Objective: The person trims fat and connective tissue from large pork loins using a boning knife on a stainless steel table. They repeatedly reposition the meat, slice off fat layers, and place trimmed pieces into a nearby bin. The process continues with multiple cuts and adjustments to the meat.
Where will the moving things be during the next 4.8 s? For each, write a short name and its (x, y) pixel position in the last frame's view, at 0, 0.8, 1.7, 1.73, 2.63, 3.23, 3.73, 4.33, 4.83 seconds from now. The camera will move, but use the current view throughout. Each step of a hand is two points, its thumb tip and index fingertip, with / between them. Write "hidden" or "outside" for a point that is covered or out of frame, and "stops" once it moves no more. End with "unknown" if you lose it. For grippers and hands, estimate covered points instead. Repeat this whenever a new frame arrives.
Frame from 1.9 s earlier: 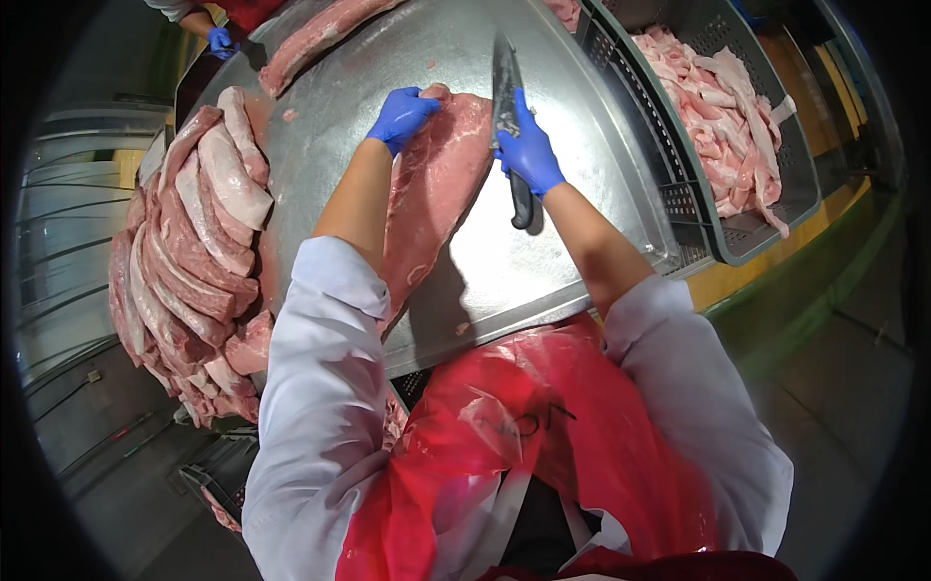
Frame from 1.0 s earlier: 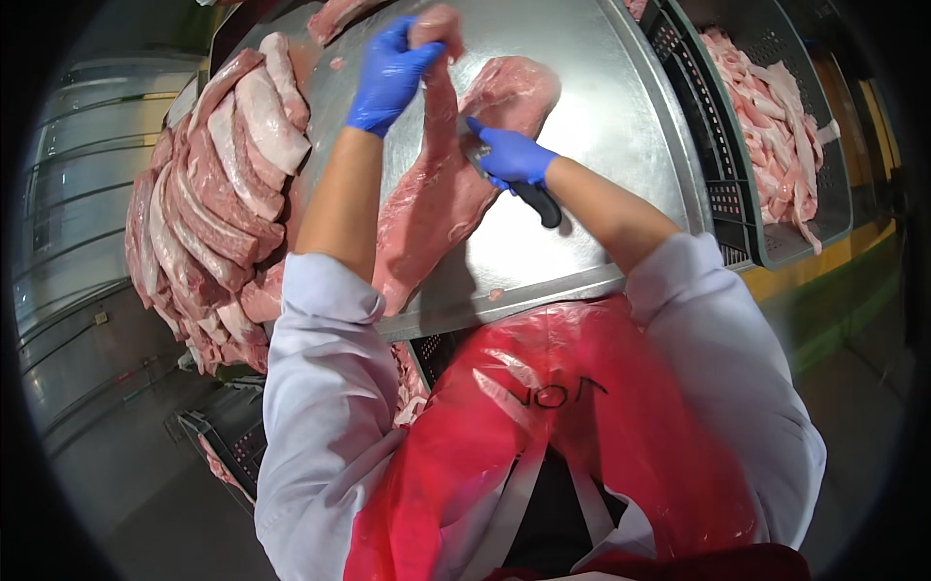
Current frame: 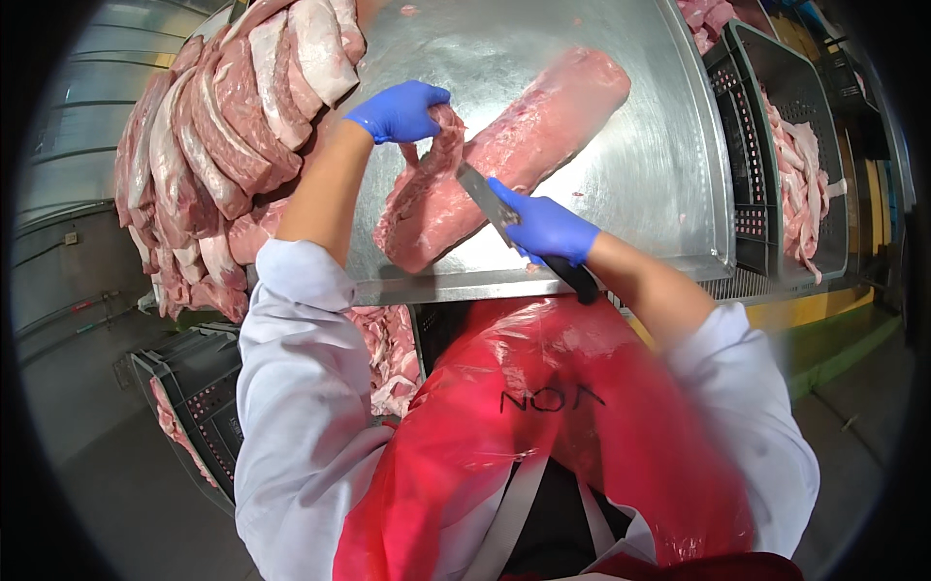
black-handled knife: (516, 229) (426, 244) (600, 74) (597, 72) (638, 200) (547, 141) (566, 171) (550, 158) (545, 266)
thick strip of pork meat: (441, 138) (313, 184) hidden hidden hidden hidden hidden hidden hidden
left hand: (434, 126)/(440, 117) (266, 181)/(270, 149) (367, 332)/(347, 308) (384, 314)/(362, 285) (510, 181)/(476, 130) (521, 154)/(498, 110) (510, 146)/(486, 104) (503, 147)/(480, 105) (488, 141)/(466, 103)
right hand: (507, 225)/(488, 176) (422, 243)/(409, 203) (595, 82)/(597, 47) (593, 83)/(597, 47) (639, 222)/(649, 176) (539, 135)/(552, 98) (569, 188)/(581, 138) (549, 163)/(558, 115) (552, 281)/(553, 228)

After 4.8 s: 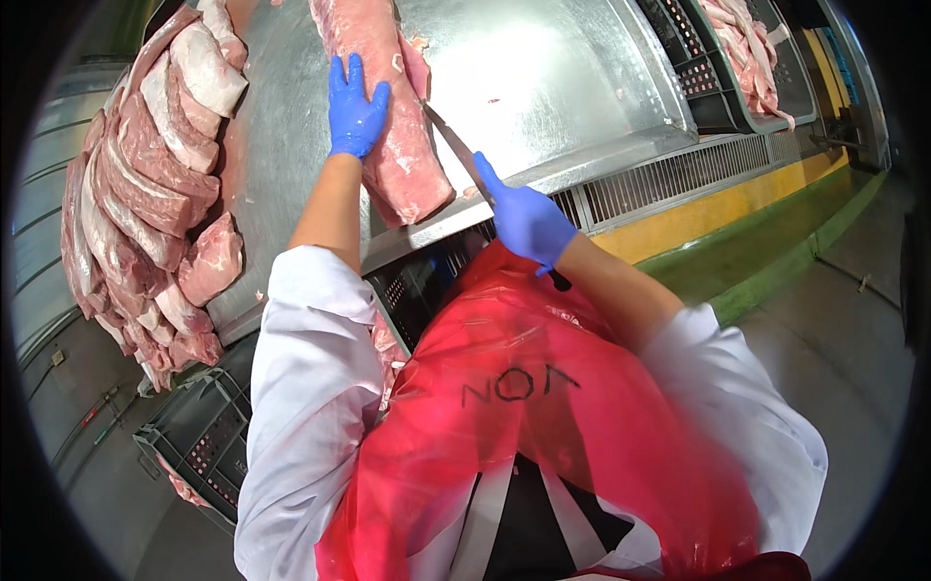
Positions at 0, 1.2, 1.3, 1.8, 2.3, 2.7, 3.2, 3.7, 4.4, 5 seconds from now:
black-handled knife: (486, 186) (403, 99) (412, 159) (615, 149) (483, 84) (500, 98) (585, 104) (633, 98) (648, 71) (598, 66)
large pork loin: (383, 94) (376, 111) (369, 112) (351, 78) (351, 78) (351, 78) (341, 89) (483, 48) (481, 55) (510, 37)
small pork trimming: (416, 67) (416, 67) (416, 67) (389, 60) outside (290, 293) hidden hidden hidden hidden
left hand: (385, 84)/(352, 57) (360, 123)/(330, 91) (352, 124)/(322, 96) (404, 100)/(396, 81) (302, 75)/(292, 65) (284, 294)/(270, 289) (336, 137)/(329, 139) (441, 112)/(422, 53) (582, 52)/(570, 32) (560, 22)/(553, 24)
right hand: (499, 199)/(480, 143) (391, 101)/(403, 64) (418, 157)/(417, 118) (635, 184)/(628, 124) (494, 98)/(469, 56) (494, 97)/(465, 57) (580, 101)/(564, 55) (627, 96)/(630, 51) (638, 82)/(668, 50) (607, 85)/(596, 39)

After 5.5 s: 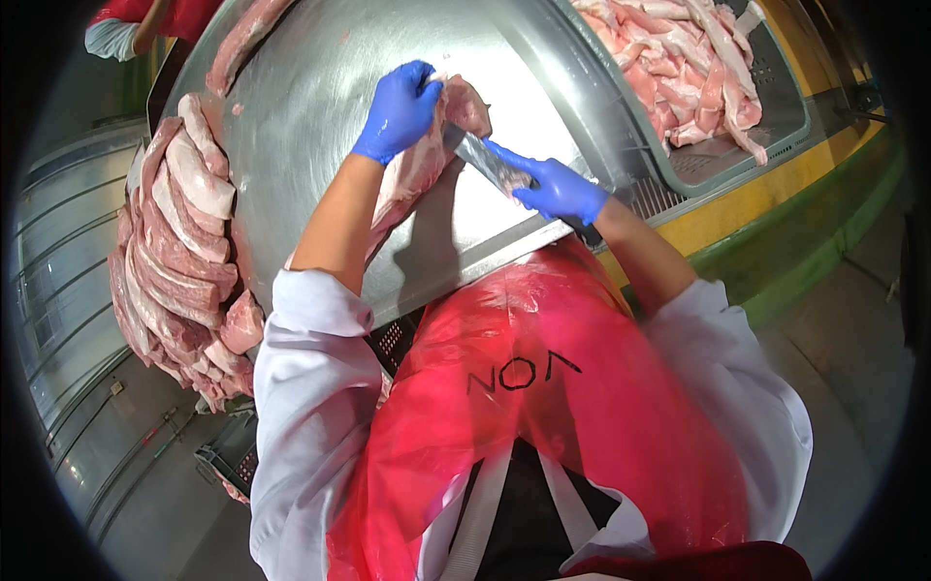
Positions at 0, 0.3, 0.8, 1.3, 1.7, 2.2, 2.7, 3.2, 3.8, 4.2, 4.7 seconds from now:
black-handled knife: (512, 179) (488, 192) (520, 206) (474, 148) (455, 211) (446, 133) (436, 217) (492, 294) (433, 133) (392, 144) (416, 218)
large pork loin: (403, 177) (376, 190) (376, 190) (370, 193) (359, 195) (364, 196) (362, 195) (363, 187) (373, 174) (375, 184) (362, 193)
thin strip of pork fat: (439, 99) (415, 86) (321, 170) hidden hidden hidden hidden hidden hidden hidden hidden
long sheet of pork fat: hidden hidden hidden hidden hidden hidden hidden hidden (369, 134) (372, 132) (331, 151)
left hand: (439, 78)/(431, 83) (424, 51)/(420, 59) (271, 182)/(273, 176) (375, 230)/(333, 182) (366, 219)/(338, 168) (371, 216)/(341, 161) (367, 221)/(335, 168) (376, 199)/(336, 161) (362, 136)/(365, 140) (365, 128)/(369, 139) (314, 132)/(331, 132)
right hand: (502, 178)/(476, 133) (483, 200)/(460, 150) (533, 224)/(514, 172) (474, 164)/(479, 113) (446, 202)/(458, 147) (431, 157)/(450, 104) (416, 194)/(428, 138) (495, 308)/(493, 254) (434, 150)/(434, 95) (407, 176)/(390, 124) (413, 217)/(386, 170)

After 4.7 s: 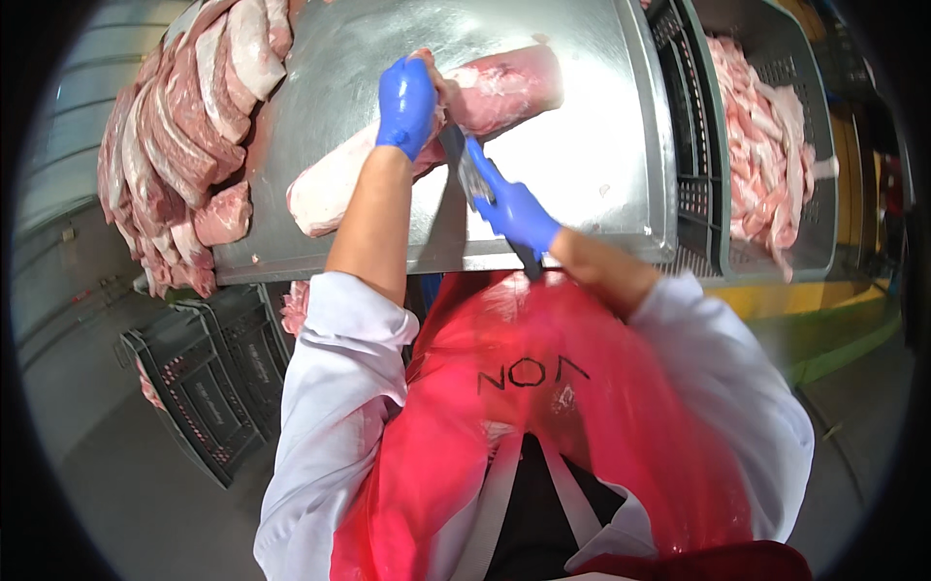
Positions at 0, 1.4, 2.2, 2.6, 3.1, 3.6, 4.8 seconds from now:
black-handled knife: (477, 186) (387, 184) (361, 222) (296, 249) (438, 206) (556, 200) (411, 166)
large pork loin: (422, 138) (422, 138) (422, 138) (422, 138) (422, 138) hidden (411, 112)
long sheet of pork fat: (435, 80) (336, 128) (264, 164) (224, 158) (185, 97) hidden hidden
left hand: (429, 53)/(445, 62) (339, 38)/(362, 52) (205, 52)/(228, 74) unknown
right hand: (475, 184)/(470, 126) (389, 196)/(394, 181) (358, 229)/(363, 212) (317, 252)/(320, 230) (449, 231)/(436, 176) (550, 214)/(560, 155) (416, 187)/(413, 138)

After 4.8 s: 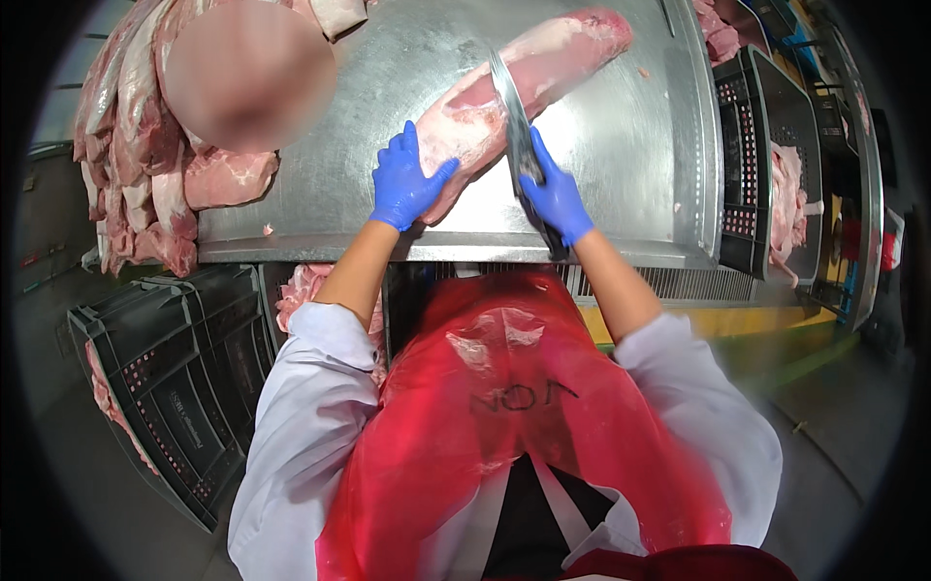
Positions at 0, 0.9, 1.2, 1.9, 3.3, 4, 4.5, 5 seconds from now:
black-handled knife: (524, 153) (498, 204) (596, 239) (490, 178) (439, 203) (644, 230) (679, 230) (641, 129)
large pork loin: (502, 102) (499, 103) (498, 102) (499, 95) (503, 81) (503, 81) (503, 81) (524, 99)
short flap of pork fat: hidden (455, 143) (464, 135) (450, 129) (378, 144) (686, 11) hidden hidden
left hand: (451, 167)/(409, 125) (393, 145)/(389, 135) (486, 149)/(457, 125) (467, 136)/(464, 140) (434, 86)/(423, 95) (776, 27)/(755, 9) (729, 138)/(722, 85) (555, 110)/(533, 50)
right hand: (523, 174)/(535, 125) (498, 227)/(513, 177) (592, 265)/(605, 216) (494, 204)/(500, 151) (443, 220)/(429, 190) (646, 248)/(647, 196) (672, 246)/(693, 210) (639, 149)/(660, 112)

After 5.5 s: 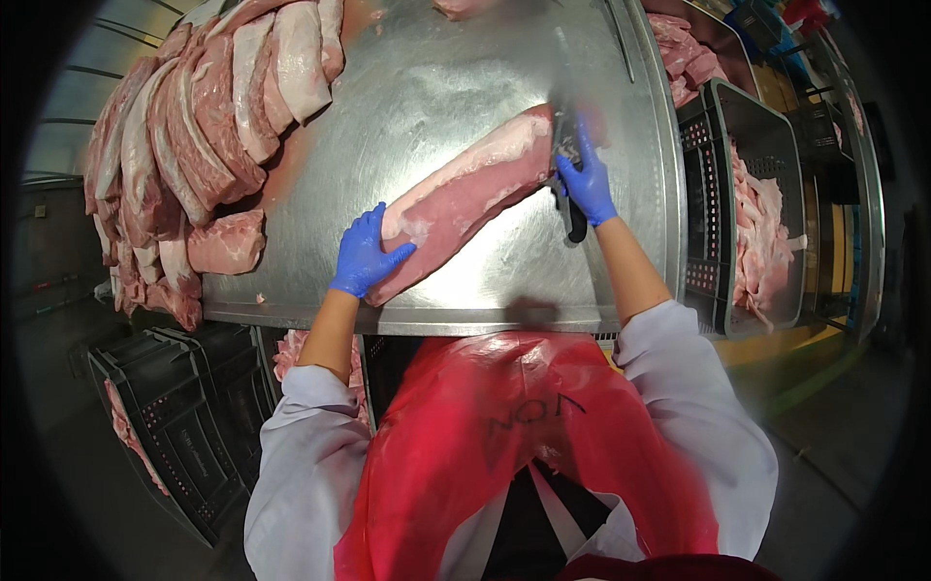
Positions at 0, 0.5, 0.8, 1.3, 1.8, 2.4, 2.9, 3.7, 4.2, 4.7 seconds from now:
black-handled knife: (566, 153) (541, 145) (531, 191) (523, 210) (522, 195) (509, 246) (569, 333) (544, 266) (577, 178) (558, 154)
large pork loin: (465, 196) (469, 189) (481, 192) (481, 192) (479, 190) (477, 191) (491, 190) (491, 190) (491, 190) (487, 181)
left hand: (410, 249)/(382, 205) (454, 191)/(435, 167) (452, 183)/(442, 175) (441, 180)/(440, 179) (435, 178)/(440, 182) (419, 177)/(420, 171) (461, 160)/(449, 138) (416, 217)/(416, 212) (322, 353)/(288, 342) (421, 283)/(404, 238)
right hand: (557, 158)/(578, 122) (532, 157)/(559, 119) (514, 208)/(551, 177) (505, 228)/(542, 196) (506, 215)/(540, 181) (498, 271)/(526, 228) (569, 351)/(579, 304) (554, 272)/(538, 228) (578, 181)/(570, 136) (556, 158)/(552, 119)

